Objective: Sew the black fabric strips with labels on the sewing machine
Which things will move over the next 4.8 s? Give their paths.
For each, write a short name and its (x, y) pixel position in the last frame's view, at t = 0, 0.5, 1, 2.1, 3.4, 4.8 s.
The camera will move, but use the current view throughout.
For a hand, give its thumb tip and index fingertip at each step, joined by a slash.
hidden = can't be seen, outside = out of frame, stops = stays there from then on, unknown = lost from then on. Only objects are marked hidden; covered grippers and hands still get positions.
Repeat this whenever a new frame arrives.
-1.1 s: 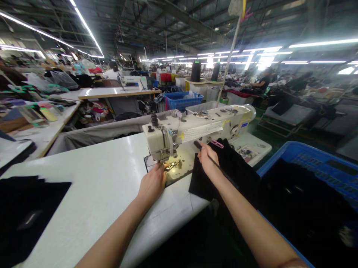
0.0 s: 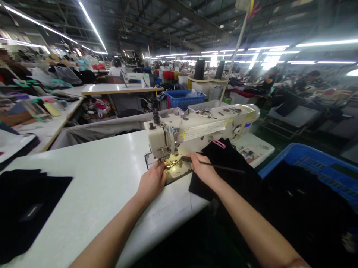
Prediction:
long black-handled screwdriver: (211, 165) (216, 154) (208, 161) (213, 160) (214, 151) (215, 159)
right hand: (193, 153)/(186, 157) (197, 146)/(190, 150) (190, 153)/(185, 157) (190, 152)/(188, 160) (191, 149)/(192, 160) (191, 155)/(189, 155)

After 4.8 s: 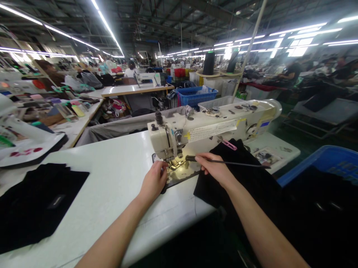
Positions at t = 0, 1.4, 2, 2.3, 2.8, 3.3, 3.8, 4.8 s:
long black-handled screwdriver: (223, 162) (217, 161) (219, 156) (217, 154) (224, 163) (194, 207) (203, 196) (236, 170)
left hand: (165, 169)/(168, 168) (166, 169)/(167, 169) (166, 168)/(167, 169) (166, 168)/(168, 168) (165, 166)/(166, 167) (168, 167)/(166, 172) (174, 175)/(178, 168) (177, 176)/(178, 174)
right hand: (196, 157)/(195, 157) (194, 154)/(193, 162) (195, 152)/(195, 161) (193, 153)/(195, 162) (197, 160)/(197, 161) (187, 183)/(186, 209) (197, 206)/(191, 202) (229, 167)/(226, 165)

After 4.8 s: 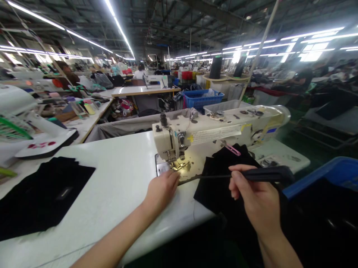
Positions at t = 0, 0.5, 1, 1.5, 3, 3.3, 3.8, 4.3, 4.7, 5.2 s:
long black-handled screwdriver: (238, 176) (230, 170) (229, 169) (226, 168) (199, 141) (196, 137) (206, 135) (196, 134) stops
left hand: (178, 177)/(179, 175) (170, 173)/(172, 172) (170, 172)/(171, 172) (169, 172)/(171, 172) (181, 162)/(183, 160) stops
right hand: (231, 172)/(228, 170) (222, 168)/(220, 165) (221, 167)/(219, 165) (218, 165)/(216, 163) (195, 139)/(197, 138) (191, 134)/(192, 132) (201, 99)/(194, 115) (189, 79)/(194, 113) (188, 84)/(192, 114) (190, 83)/(196, 114)

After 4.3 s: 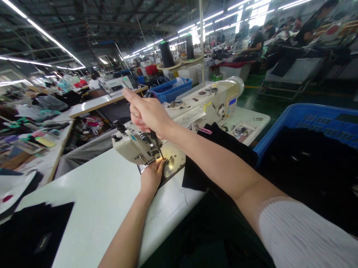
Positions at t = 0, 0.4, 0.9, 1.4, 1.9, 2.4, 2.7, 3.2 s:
long black-handled screwdriver: (153, 132) (152, 132) (154, 132) (155, 136) (156, 138) stops
left hand: (162, 162)/(164, 159) (163, 162)/(164, 160) (162, 162)/(164, 160) (163, 162)/(164, 160) (162, 172)/(160, 167) (161, 169)/(160, 168) stops
right hand: (118, 80)/(142, 113) (116, 86)/(139, 115) (120, 84)/(144, 113) (121, 88)/(133, 118) (117, 88)/(148, 116) (122, 85)/(134, 114) (117, 84)/(138, 114) (121, 98)/(148, 123)

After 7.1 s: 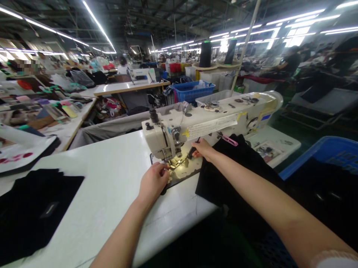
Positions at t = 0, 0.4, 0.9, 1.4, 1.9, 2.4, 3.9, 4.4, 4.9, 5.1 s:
long black-handled screwdriver: (194, 148) (194, 147) (194, 147) (202, 146) (213, 146) hidden (276, 143) (278, 143) (278, 151) (278, 151)
left hand: (165, 171)/(170, 170) (167, 170)/(171, 171) (167, 172)/(171, 171) (167, 173)/(171, 176) (165, 173)/(169, 174) (164, 164)/(159, 170) unknown

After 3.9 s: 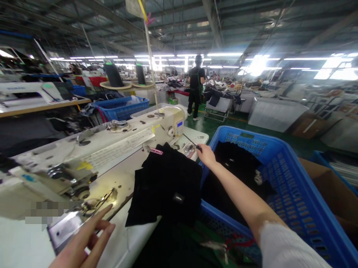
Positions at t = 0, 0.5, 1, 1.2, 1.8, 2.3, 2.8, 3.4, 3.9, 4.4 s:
black fabric strip with label: hidden hidden hidden (159, 142) (90, 248) outside outside outside outside outside
right hand: (196, 150)/(198, 146) (193, 146)/(193, 143) (164, 162)/(160, 164) (167, 136)/(164, 135) (120, 245)/(123, 236) outside outside outside outside outside

